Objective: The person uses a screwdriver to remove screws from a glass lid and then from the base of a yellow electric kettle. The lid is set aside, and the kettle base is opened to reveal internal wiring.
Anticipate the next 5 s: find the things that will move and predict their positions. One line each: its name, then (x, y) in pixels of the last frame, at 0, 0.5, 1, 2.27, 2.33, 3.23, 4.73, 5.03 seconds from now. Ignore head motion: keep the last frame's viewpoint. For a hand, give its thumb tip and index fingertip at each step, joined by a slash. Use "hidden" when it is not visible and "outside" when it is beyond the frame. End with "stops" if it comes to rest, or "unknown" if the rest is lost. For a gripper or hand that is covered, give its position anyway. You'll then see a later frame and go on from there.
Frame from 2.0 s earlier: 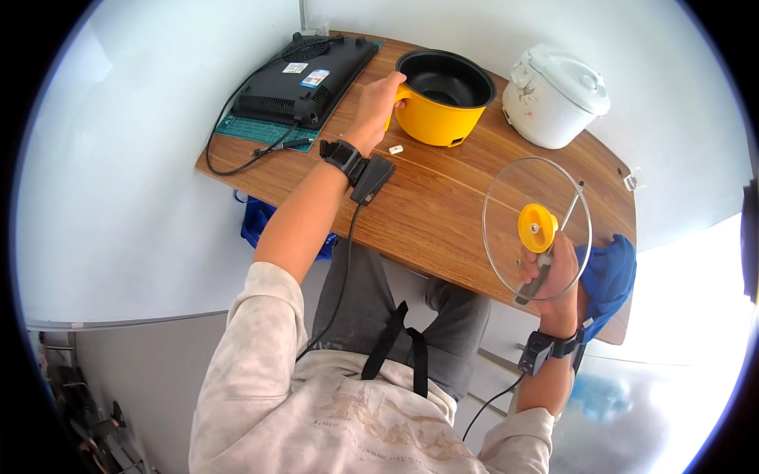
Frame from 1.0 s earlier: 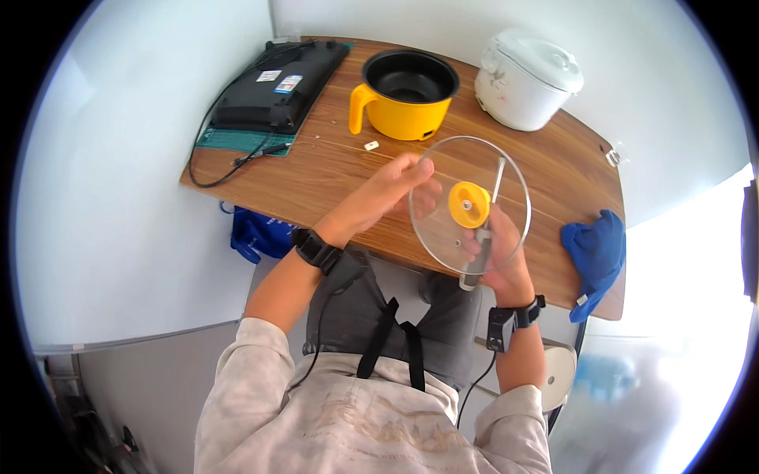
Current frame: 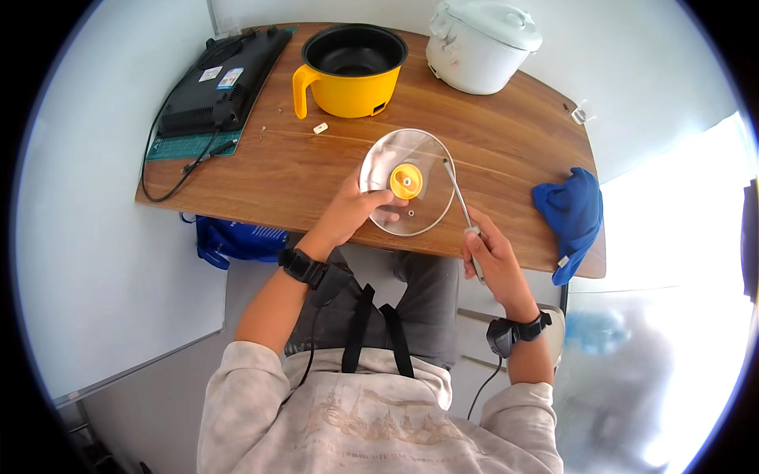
gray-handled screwdriver: (467, 220) (453, 215) (450, 213) (449, 197) (449, 197) (440, 211) (451, 218) (462, 220)
right hand: (467, 236)/(466, 206) (464, 233)/(465, 216) (463, 231)/(461, 214) (479, 216)/(466, 200) (483, 215)/(467, 198) (447, 236)/(447, 218) (464, 239)/(476, 219) (475, 241)/(485, 221)

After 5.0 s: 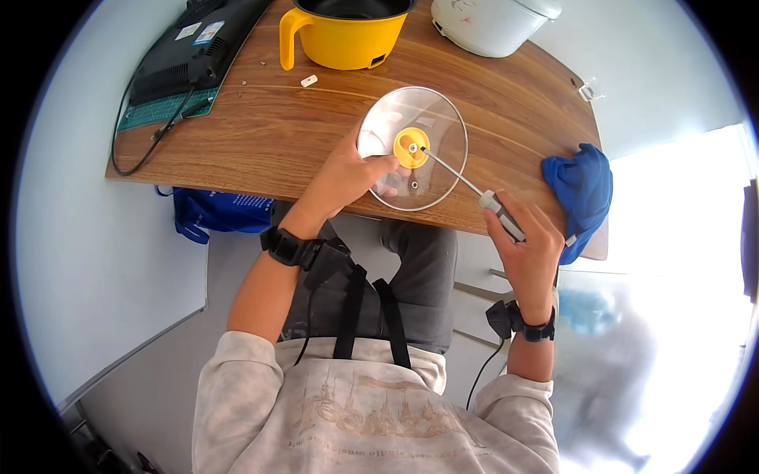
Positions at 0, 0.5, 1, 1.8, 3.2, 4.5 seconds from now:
gray-handled screwdriver: (476, 191) (468, 193) (458, 184) (442, 182) (465, 174) (473, 177)
right hand: (489, 215)/(502, 193) (481, 217)/(495, 194) (464, 200)/(479, 184) (432, 188)/(469, 202) (478, 185)/(500, 181) (487, 185)/(505, 189)

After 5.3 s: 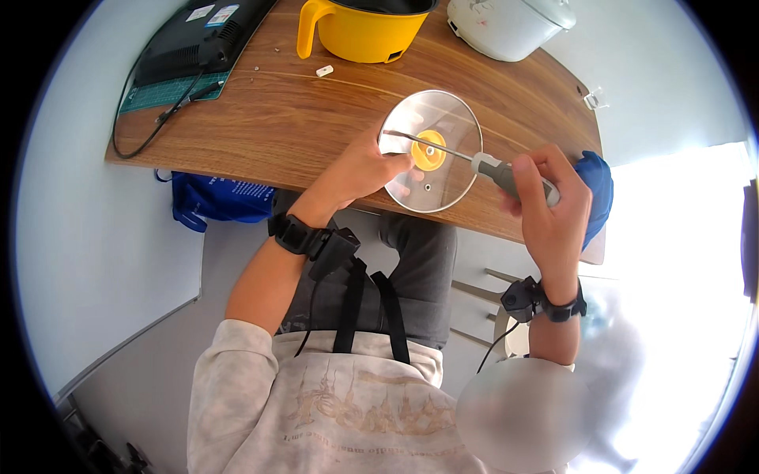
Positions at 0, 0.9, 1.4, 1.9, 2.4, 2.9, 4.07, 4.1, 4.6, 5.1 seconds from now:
gray-handled screwdriver: (474, 160) (499, 186) (497, 187) (495, 181) (496, 165) (487, 161) (492, 146) (492, 145) (491, 146) (491, 155)
right hand: (511, 159)/(514, 168) (524, 200)/(535, 202) (525, 195)/(530, 202) (512, 186)/(530, 192) (513, 177)/(531, 165) (501, 147)/(518, 140) (506, 126)/(533, 139) (506, 125)/(533, 138) (501, 140)/(534, 123) (492, 136)/(531, 151)

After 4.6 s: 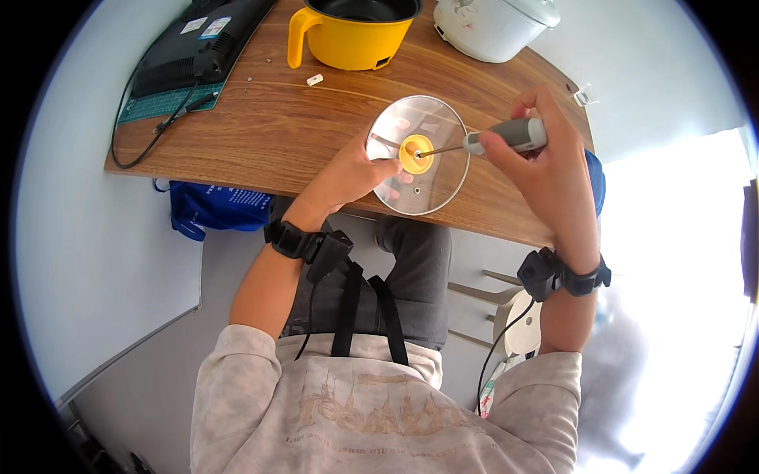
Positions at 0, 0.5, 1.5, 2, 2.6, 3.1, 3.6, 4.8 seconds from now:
gray-handled screwdriver: (476, 145) (475, 153) (460, 191) (450, 208) (489, 180) (484, 179) (484, 171) (477, 166)
right hand: (484, 138)/(517, 120) (474, 134)/(515, 147) (464, 214)/(484, 203) (447, 242)/(460, 222) (515, 203)/(512, 180) (505, 181)/(512, 182) (501, 179)/(510, 172) (491, 156)/(515, 162)

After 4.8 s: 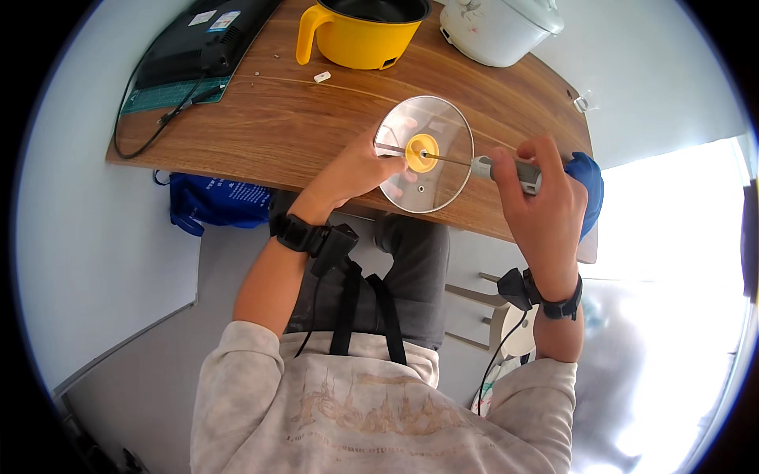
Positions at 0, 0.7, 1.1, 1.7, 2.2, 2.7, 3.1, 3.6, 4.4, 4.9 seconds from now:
gray-handled screwdriver: (480, 166) (487, 152) (485, 146) (475, 154) (478, 160) (453, 199) (455, 200) (451, 200) (487, 179) (488, 186)
right hand: (495, 156)/(518, 163) (504, 136)/(529, 144) (503, 124)/(523, 130) (490, 164)/(500, 143) (484, 163)/(495, 144) (439, 228)/(460, 208) (440, 237)/(473, 207) (442, 232)/(463, 206) (500, 194)/(516, 182) (502, 205)/(513, 192)

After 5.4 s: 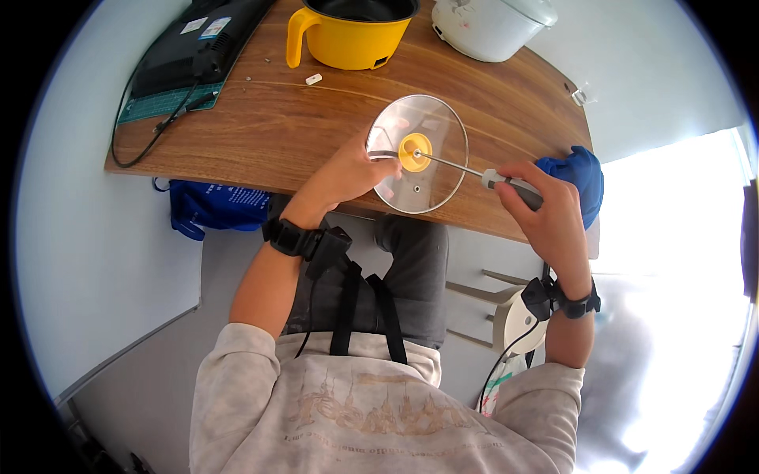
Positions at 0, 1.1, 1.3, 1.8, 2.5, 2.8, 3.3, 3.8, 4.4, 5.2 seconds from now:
gray-handled screwdriver: (483, 175) (514, 186) (497, 199) (458, 202) (455, 202) (463, 198) (469, 188) (474, 154) (508, 185) (452, 205)
right hand: (500, 186)/(505, 175) (519, 216)/(527, 197) (499, 225)/(507, 213) (472, 223)/(475, 215) (469, 222)/(472, 215) (480, 217)/(484, 201) (488, 207)/(487, 189) (493, 180)/(484, 173) (503, 208)/(507, 199) (461, 226)/(466, 227)

